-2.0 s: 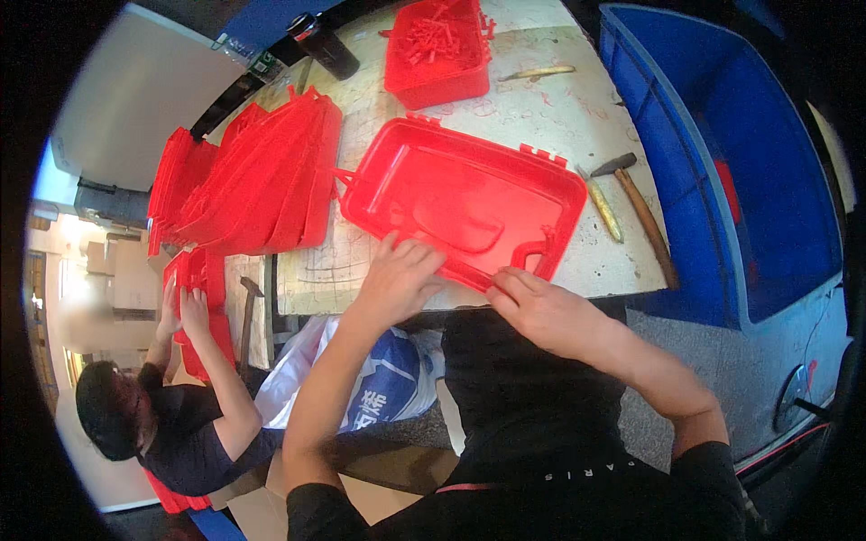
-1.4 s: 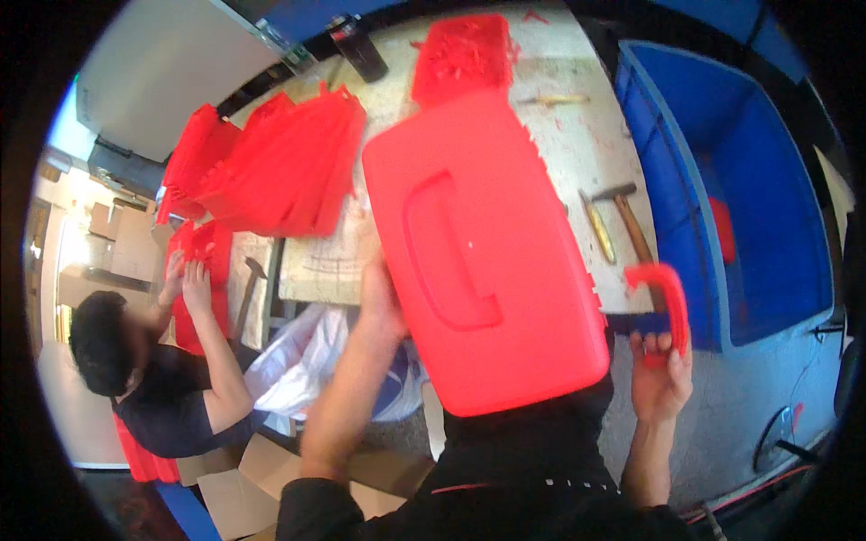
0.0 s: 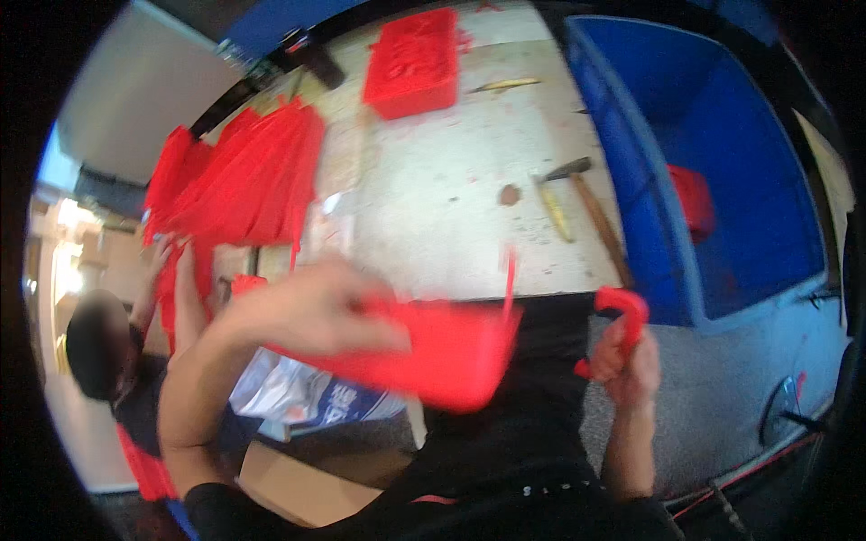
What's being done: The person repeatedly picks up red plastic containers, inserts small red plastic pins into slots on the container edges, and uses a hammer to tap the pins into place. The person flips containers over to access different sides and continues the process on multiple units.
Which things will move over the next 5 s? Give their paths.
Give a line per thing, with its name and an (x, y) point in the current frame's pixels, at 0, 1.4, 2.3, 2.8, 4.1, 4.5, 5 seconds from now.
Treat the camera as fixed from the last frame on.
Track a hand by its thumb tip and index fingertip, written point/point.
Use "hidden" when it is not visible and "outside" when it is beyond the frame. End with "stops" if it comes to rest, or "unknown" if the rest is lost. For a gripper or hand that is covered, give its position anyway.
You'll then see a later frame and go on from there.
red plastic toolbox lid: (413, 349) (438, 304) (438, 312) (409, 271) (428, 337) (434, 327) (428, 322)
red plastic carry handle: (628, 322) (494, 311) (493, 341) (490, 355) (487, 311) (537, 324) (526, 309)
left hand: (388, 343)/(373, 322) (362, 304)/(393, 286) (453, 265)/(473, 196) (386, 212)/(410, 140) (453, 236)/(452, 197) (438, 231)/(435, 200) (444, 207)/(446, 197)
right hand: (634, 340)/(612, 335) (491, 314)/(486, 324) (503, 346)/(492, 362) (482, 379)/(497, 370) (484, 334)/(488, 322) (540, 338)/(534, 349) (520, 316)/(512, 322)

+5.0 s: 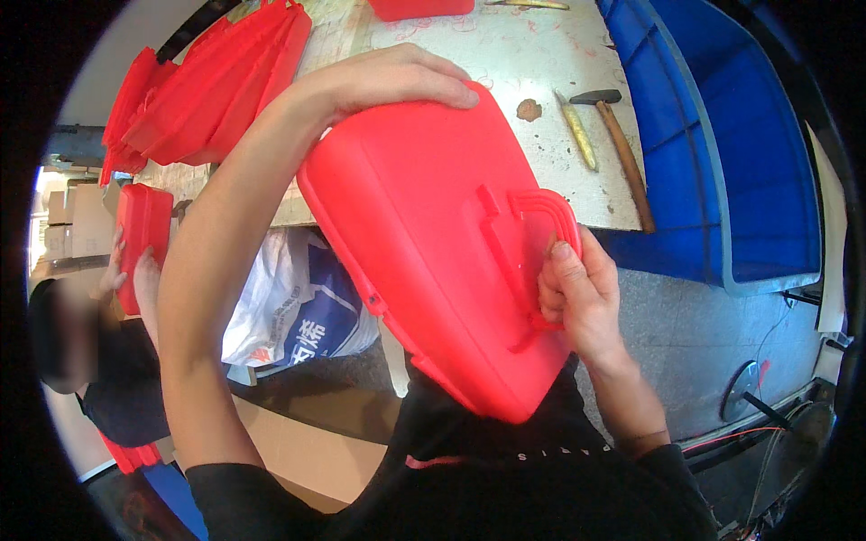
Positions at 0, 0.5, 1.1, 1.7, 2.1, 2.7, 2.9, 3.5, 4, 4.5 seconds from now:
red plastic toolbox lid: (433, 243) (406, 233) (402, 339) (406, 355) (415, 347) (340, 272) (378, 272) (407, 252) (391, 249) (389, 248)
red plastic carry handle: (563, 237) (504, 280) (462, 371) (456, 381) (475, 359) (429, 293) (431, 286) (435, 265) (432, 276) (431, 279)
yellow-handled knife: (578, 133) (578, 133) (578, 133) (578, 133) (578, 133) (578, 133) (578, 133) (520, 194) (457, 256) (452, 264)
left hand: (474, 100)/(465, 96) (472, 102)/(456, 67) (397, 217)/(446, 201) (369, 263)/(409, 247) (403, 261)/(414, 256) (390, 352)/(368, 302) (371, 351)/(343, 297) (295, 232)/(324, 205) (281, 250)/(316, 215) (287, 249)/(316, 221)
right hand: (556, 244)/(543, 251) (494, 303)/(500, 291) (448, 409)/(475, 385) (435, 408)/(460, 393) (452, 395)/(478, 389) (431, 341)/(454, 308) (390, 331)/(410, 278) (531, 192)/(529, 181) (464, 263)/(483, 263) (466, 274)/(484, 274)

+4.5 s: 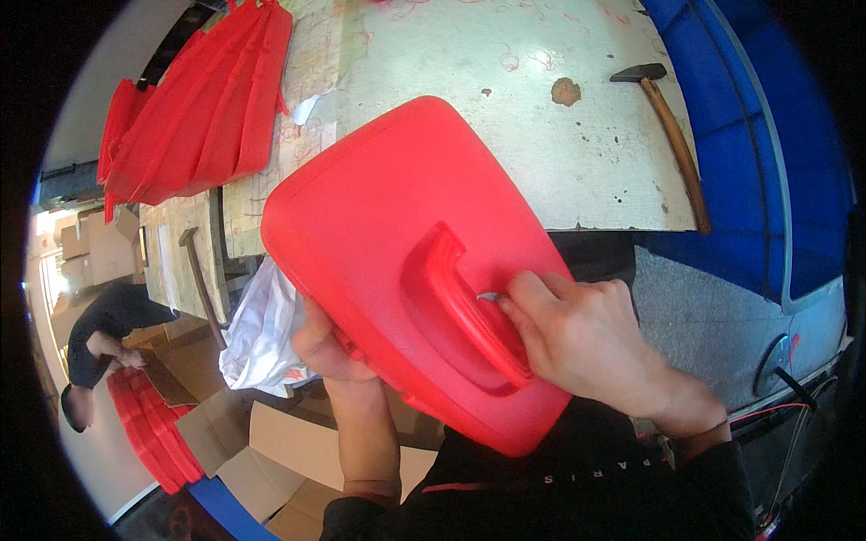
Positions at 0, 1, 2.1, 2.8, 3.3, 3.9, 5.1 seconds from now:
red plastic toolbox lid: (417, 264) (404, 259) (181, 89) (160, 81) (160, 81) (160, 81) hidden
red plastic carry handle: (471, 308) (457, 324) hidden hidden hidden hidden hidden
red plastic toolbox lid: hidden hidden (700, 127) hidden (413, 158) (421, 161) (341, 97)
yellow-handled knife: (495, 298) (503, 293) (591, 158) stops
left hand: (299, 295)/(329, 255) (282, 317)/(313, 251) (215, 21)/(203, 15) (330, 8)/outside (294, 208)/(290, 181) (270, 236)/(256, 221) (321, 219)/(300, 187)
right hand: (513, 309)/(533, 308) (496, 323)/(523, 287) (716, 155)/(707, 113) unknown

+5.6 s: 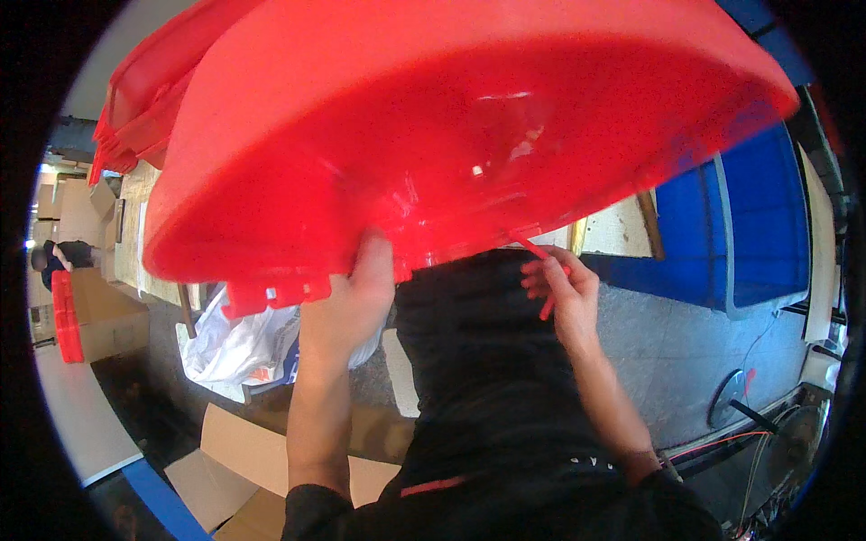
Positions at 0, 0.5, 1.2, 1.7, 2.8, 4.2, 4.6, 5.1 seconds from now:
red plastic toolbox lid: (433, 149) (484, 137) (477, 110) (466, 117) (457, 143) (470, 143) (479, 139) (478, 141)
wooden-handled hammer: (649, 223) (649, 223) (649, 223) (649, 223) (649, 223) (649, 223) (649, 223) (657, 268)
red plastic hinged pin: (545, 270) (507, 291) (507, 282) (516, 295) (509, 319) (494, 322) (501, 327) (506, 323)
left hand: (369, 232)/(364, 210) (409, 206)/(387, 185) (515, 241)/(524, 260) (523, 263)/(536, 278) (508, 269)/(516, 293) (502, 263)/(533, 274) (512, 265)/(540, 267) (508, 259)/(529, 257)
right hand: (542, 261)/(531, 254) (514, 262)/(504, 281) (512, 263)/(512, 277) (558, 224)/(566, 214) (568, 227)/(574, 218) (575, 228)/(579, 222) (578, 231)/(583, 221) (625, 214)/(638, 174)

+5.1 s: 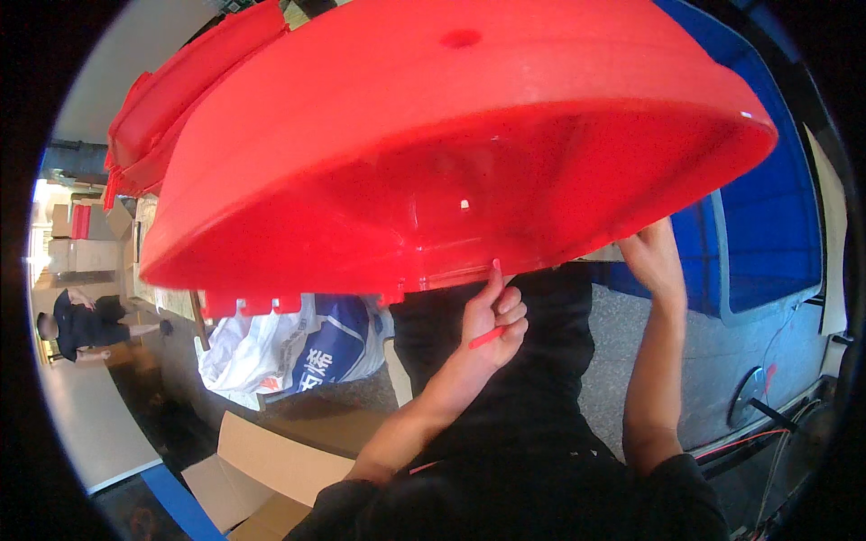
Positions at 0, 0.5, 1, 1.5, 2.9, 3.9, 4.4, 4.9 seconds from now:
red plastic toolbox lid: (453, 156) (469, 160) (465, 146) (480, 148) (418, 152) (418, 152) (418, 152) (394, 183)
wooden-handled hammer: (641, 288) (644, 319) (533, 282) (640, 299) hidden (599, 159) stops
red plastic hinged pin: (491, 333) (500, 333) (503, 333) (512, 322) hidden (279, 145) (279, 145) (399, 282)
red plastic hinged pin: hidden hidden hidden hidden outside (529, 302) (558, 284) (582, 292)
left hand: (491, 270)/(512, 268) (495, 271)/(521, 269) (499, 270)/(521, 271) (493, 268)/(522, 277) (299, 178)/(287, 155) (481, 259)/(512, 258) (472, 214)/(515, 260) (417, 289)/(410, 251)
right hand: (606, 217)/(619, 174) (621, 351)/(624, 325) (547, 321)/(557, 306) (620, 331)/(625, 305) outside (537, 296)/(507, 284) (556, 288)/(556, 264) (593, 272)/(568, 286)

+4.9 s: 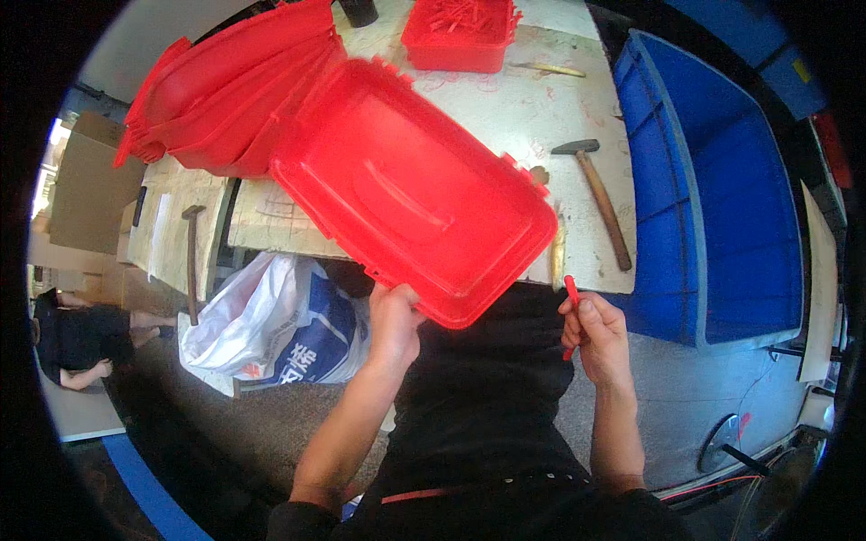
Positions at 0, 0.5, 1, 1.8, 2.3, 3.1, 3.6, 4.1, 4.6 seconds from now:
red plastic toolbox lid: (410, 193) (456, 167) (498, 170) (498, 167) (492, 151) (476, 168) (495, 164) (509, 167) (518, 183)
wooden-handled hammer: (599, 197) (599, 197) (599, 197) (599, 197) (599, 197) (536, 244) (493, 274) (520, 297) (547, 312)
red plastic hinged pin: (411, 278) (518, 423) (611, 414) (437, 394) (287, 149) (345, 404) (518, 435) (568, 403) (492, 473)
red plastic hinged pin: (571, 314) (527, 326) (490, 335) (484, 302) (478, 349) hidden hidden (501, 357) hidden
left hand: (418, 294)/(414, 259) (421, 282)/(419, 256) (427, 278)/(429, 252) (476, 278)/(494, 297) (470, 275)/(474, 289) (476, 287)/(478, 292) (482, 289)/(487, 291) (488, 290)/(486, 286) (490, 293)/(485, 286)
right hand: (583, 296)/(559, 307) (484, 301)/(481, 312) (484, 303)/(478, 314) (482, 305)/(476, 319) (567, 292)/(595, 278) (614, 231)/(623, 210) (529, 350)/(531, 325) (534, 336)/(546, 318) (538, 334)/(552, 322)

